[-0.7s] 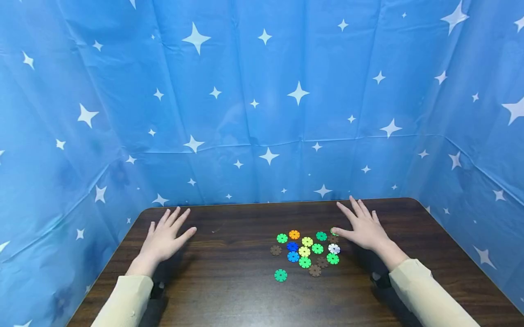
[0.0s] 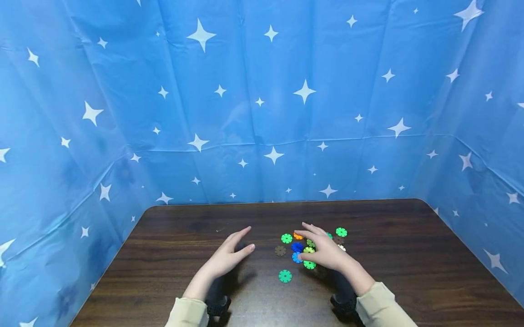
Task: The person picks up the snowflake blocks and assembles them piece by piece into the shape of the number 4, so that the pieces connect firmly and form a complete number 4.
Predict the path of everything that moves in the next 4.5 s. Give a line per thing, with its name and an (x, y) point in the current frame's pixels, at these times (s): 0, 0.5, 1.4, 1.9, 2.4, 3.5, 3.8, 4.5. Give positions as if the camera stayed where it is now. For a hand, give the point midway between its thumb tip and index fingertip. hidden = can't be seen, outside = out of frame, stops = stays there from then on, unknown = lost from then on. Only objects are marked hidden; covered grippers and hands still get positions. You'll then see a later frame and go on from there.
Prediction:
teal green snowflake block: (285, 276) (285, 276) (285, 276) (285, 276) (281, 275) (269, 241) (264, 241) (271, 240)
light blue snowflake block: (297, 257) (297, 257) (297, 257) (298, 258) (301, 257) (295, 237) (287, 234) (282, 237)
left hand: (247, 231) (269, 251) (279, 267) (279, 268) (275, 268) (261, 238) (257, 236) (262, 237)
right hand: (288, 238) (288, 243) (288, 249) (288, 249) (290, 250) (287, 228) (281, 225) (277, 227)

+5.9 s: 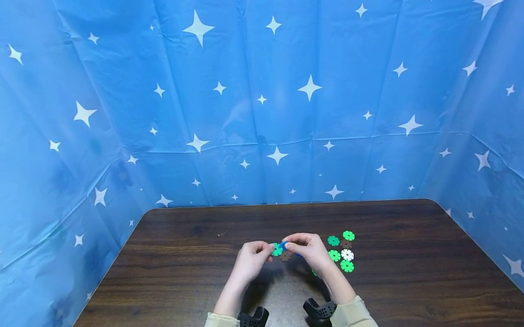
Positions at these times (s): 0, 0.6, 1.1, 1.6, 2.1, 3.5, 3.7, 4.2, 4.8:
teal green snowflake block: (277, 249) (278, 248) (271, 248) (268, 249) (265, 249) stops
light blue snowflake block: (283, 245) (284, 243) (281, 245) (277, 246) (275, 244) (272, 243) stops
brown snowflake block: (285, 257) (285, 257) (285, 257) (285, 256) (286, 255) (286, 247) (286, 241) (283, 231) (280, 234)
right hand: (277, 236) (278, 233) (274, 237) (272, 236) (275, 246) (278, 239) (280, 233) (277, 223) (275, 225)

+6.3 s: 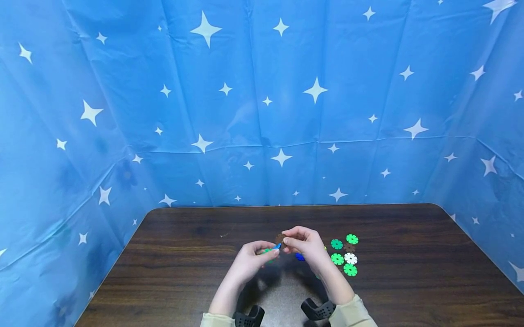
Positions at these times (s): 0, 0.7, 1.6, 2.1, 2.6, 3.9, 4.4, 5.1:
teal green snowflake block: (267, 252) (268, 265) (265, 264) (263, 264) (263, 264) (263, 262) (260, 255) (262, 256)
light blue snowflake block: (277, 247) (274, 257) (271, 256) (270, 256) (270, 256) (268, 255) stops
dark blue snowflake block: (300, 257) (300, 257) (301, 255) (301, 256) (299, 256) (286, 242) stops
right hand: (276, 231) (272, 235) (291, 246) (292, 248) (291, 244) (280, 233) stops

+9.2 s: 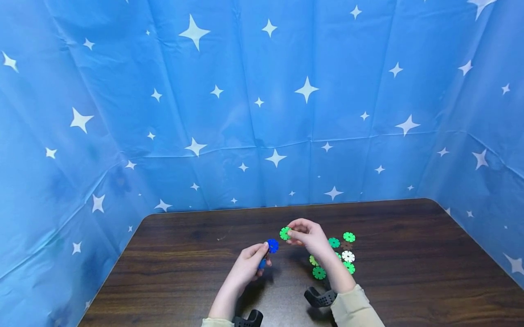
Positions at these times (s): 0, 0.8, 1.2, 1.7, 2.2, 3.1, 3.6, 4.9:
dark blue snowflake block: (273, 245) (271, 245) (270, 245) (270, 246) (268, 244) (267, 243) (270, 245) (268, 254)
bright green snowflake block: (286, 233) (280, 235) (278, 235) (276, 237) (273, 238) stops
right hand: (280, 225) (275, 227) (274, 228) (270, 226) (268, 226) (267, 227) (269, 227) (285, 229)

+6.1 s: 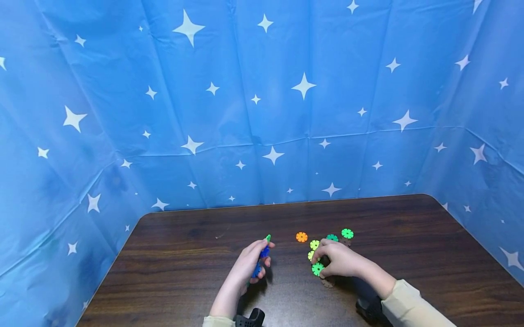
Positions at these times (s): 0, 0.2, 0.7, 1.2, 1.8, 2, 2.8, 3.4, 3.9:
bright green snowflake block: (318, 269) (319, 269) (313, 253) (284, 228) (277, 230) (275, 231) (275, 236) stops
right hand: (306, 262) (307, 260) (301, 243) (277, 220) (270, 221) (269, 222) (269, 227) stops

